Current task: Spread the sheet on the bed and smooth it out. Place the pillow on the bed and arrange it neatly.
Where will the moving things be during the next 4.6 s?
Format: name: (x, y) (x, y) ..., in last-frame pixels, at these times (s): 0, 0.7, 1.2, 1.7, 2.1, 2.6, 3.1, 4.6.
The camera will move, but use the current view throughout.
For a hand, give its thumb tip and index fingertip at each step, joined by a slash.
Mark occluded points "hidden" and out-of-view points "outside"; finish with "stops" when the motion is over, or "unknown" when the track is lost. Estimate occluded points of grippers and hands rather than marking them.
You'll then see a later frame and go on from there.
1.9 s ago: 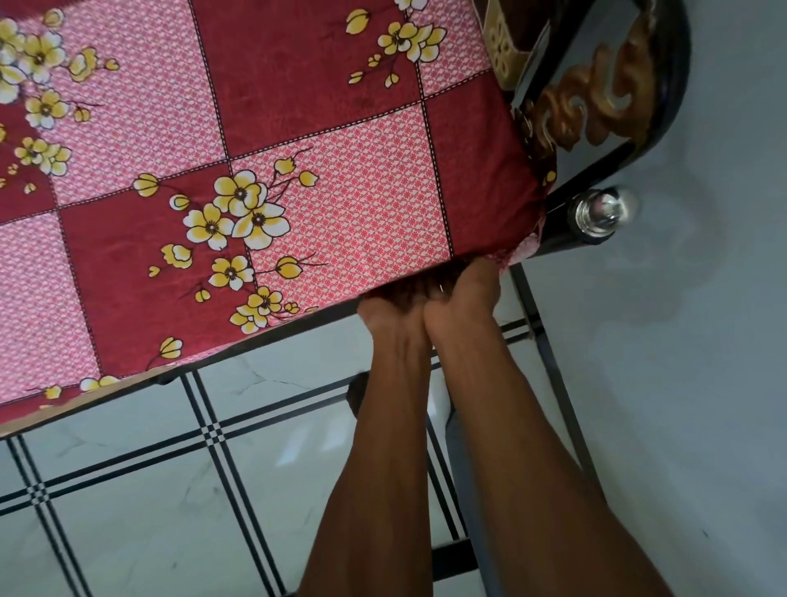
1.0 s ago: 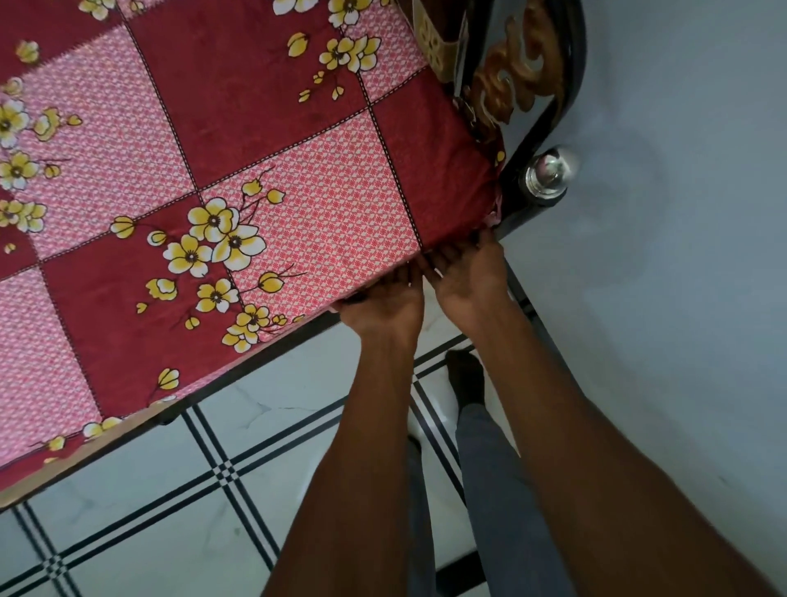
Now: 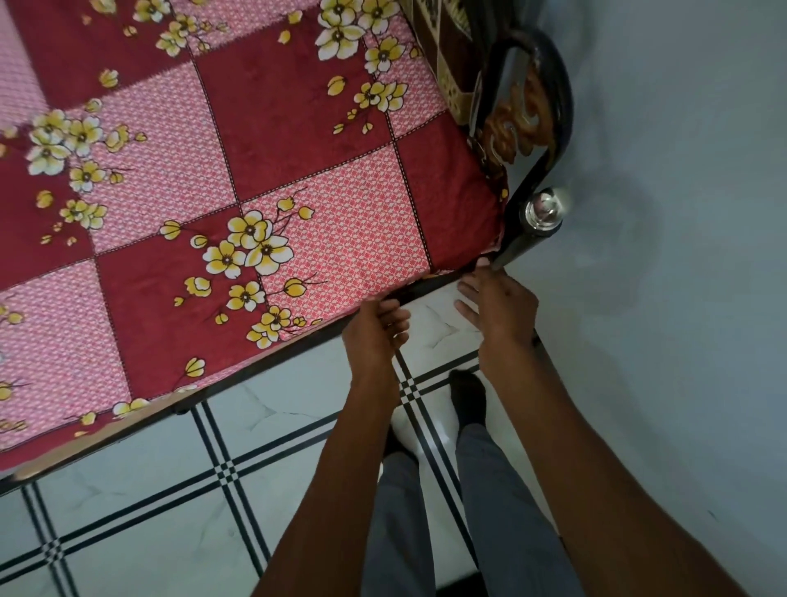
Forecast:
left hand: (379, 301)/(399, 304) (316, 276)/(297, 243) (133, 346)/(152, 358) outside outside outside outside outside
right hand: (479, 257)/(471, 267) (462, 258)/(477, 263) (305, 280)/(312, 265) outside outside outside outside unknown

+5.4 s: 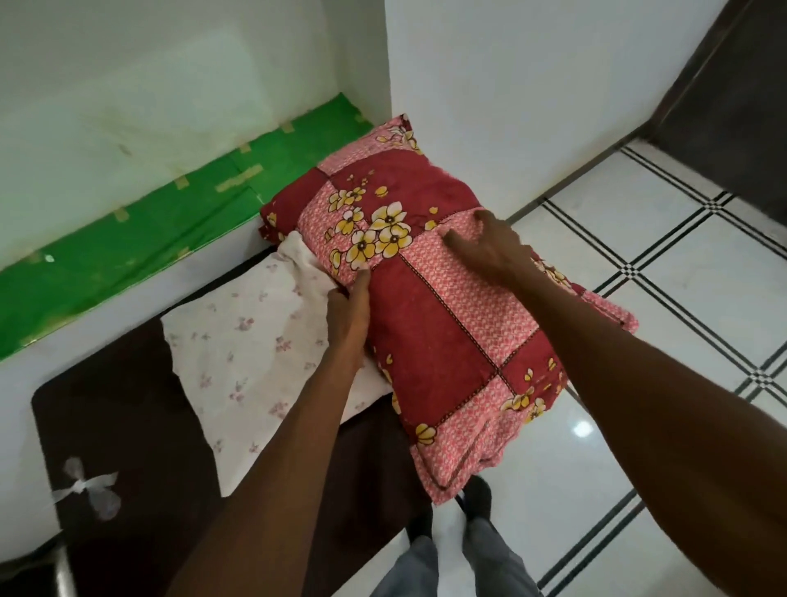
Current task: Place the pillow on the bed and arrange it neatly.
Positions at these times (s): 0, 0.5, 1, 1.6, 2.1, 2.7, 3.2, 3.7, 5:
red and pink floral pillow: (424, 289) (423, 296) (493, 319) outside outside hidden hidden hidden hidden
left hand: (368, 259)/(354, 285) (376, 249)/(352, 252) (473, 282)/(462, 253) outside unknown
right hand: (439, 228)/(476, 215) (465, 203)/(478, 199) (669, 300)/(659, 288) unknown

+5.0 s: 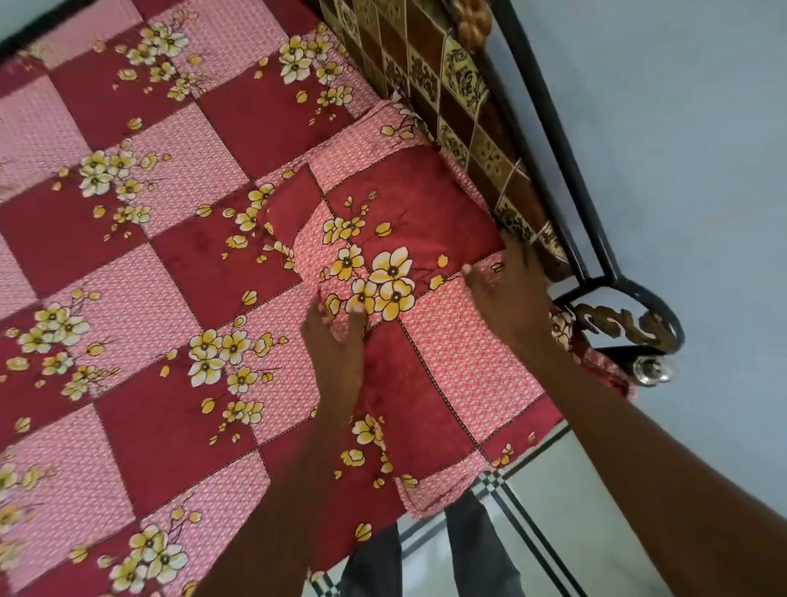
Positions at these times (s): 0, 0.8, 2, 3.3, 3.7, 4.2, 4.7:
red and pink floral pillow: (412, 302) (430, 306) (452, 249) stops
left hand: (356, 306)/(319, 295) (422, 231)/(431, 198) (132, 539)/(142, 514) outside outside outside outside
right hand: (463, 265)/(501, 233) (418, 357)/(448, 313) (221, 528)/(236, 466) outside unknown

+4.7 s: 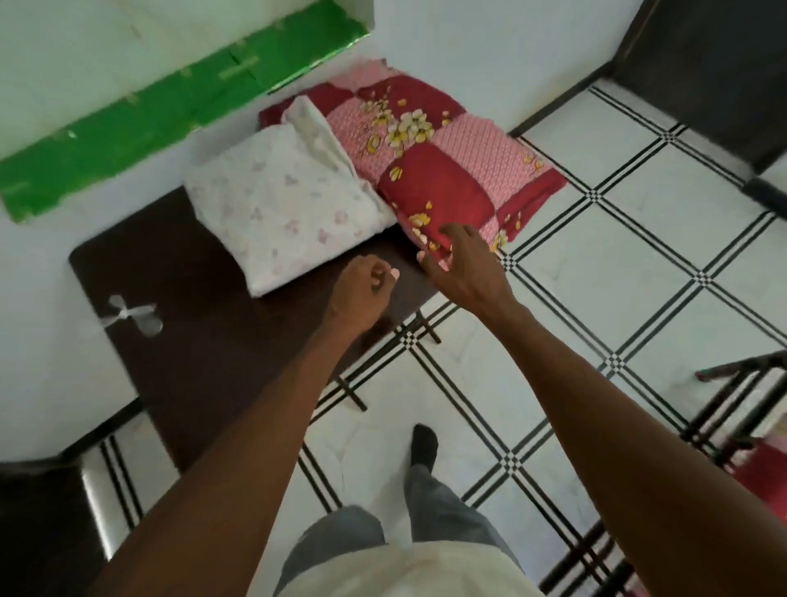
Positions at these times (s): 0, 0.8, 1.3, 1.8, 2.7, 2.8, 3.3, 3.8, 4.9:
red and pink floral pillow: (424, 154) (420, 213) (408, 228) (424, 206) (680, 199) (716, 203) outside outside outside
left hand: (394, 272)/(386, 274) (383, 141)/(351, 150) (363, 127)/(346, 161) (413, 73)/(395, 82) outside outside outside outside unknown
right hand: (422, 255)/(440, 232) (422, 108)/(437, 112) (419, 88)/(436, 105) (492, 56)/(498, 70) outside outside outside outside unknown

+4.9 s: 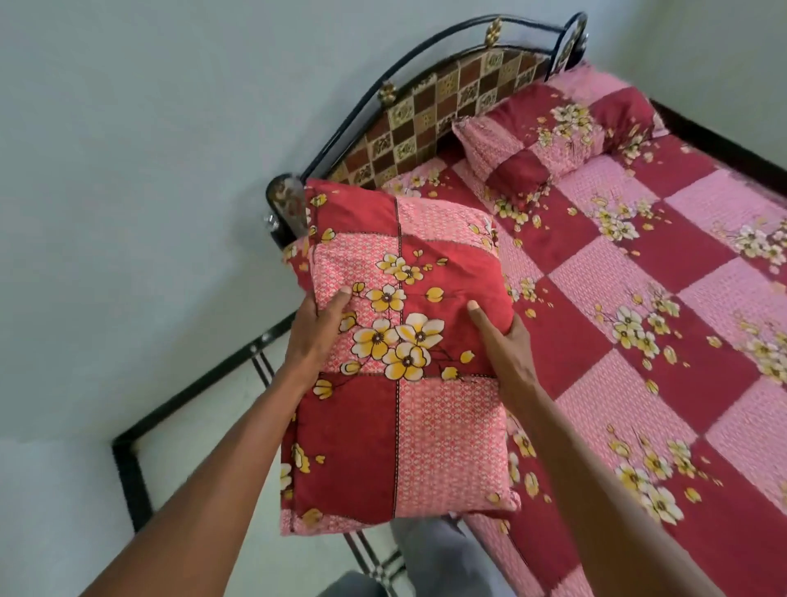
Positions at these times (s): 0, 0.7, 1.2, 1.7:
red and pink floral pillow: (400, 357) (402, 182) (405, 199) (402, 196)
left hand: (351, 283)/(345, 280) (412, 128)/(406, 129) (398, 159)/(391, 152) (369, 198)/(353, 186)
right hand: (469, 302)/(486, 302) (442, 182)/(453, 208) (437, 206)/(455, 228) (430, 169)/(435, 157)

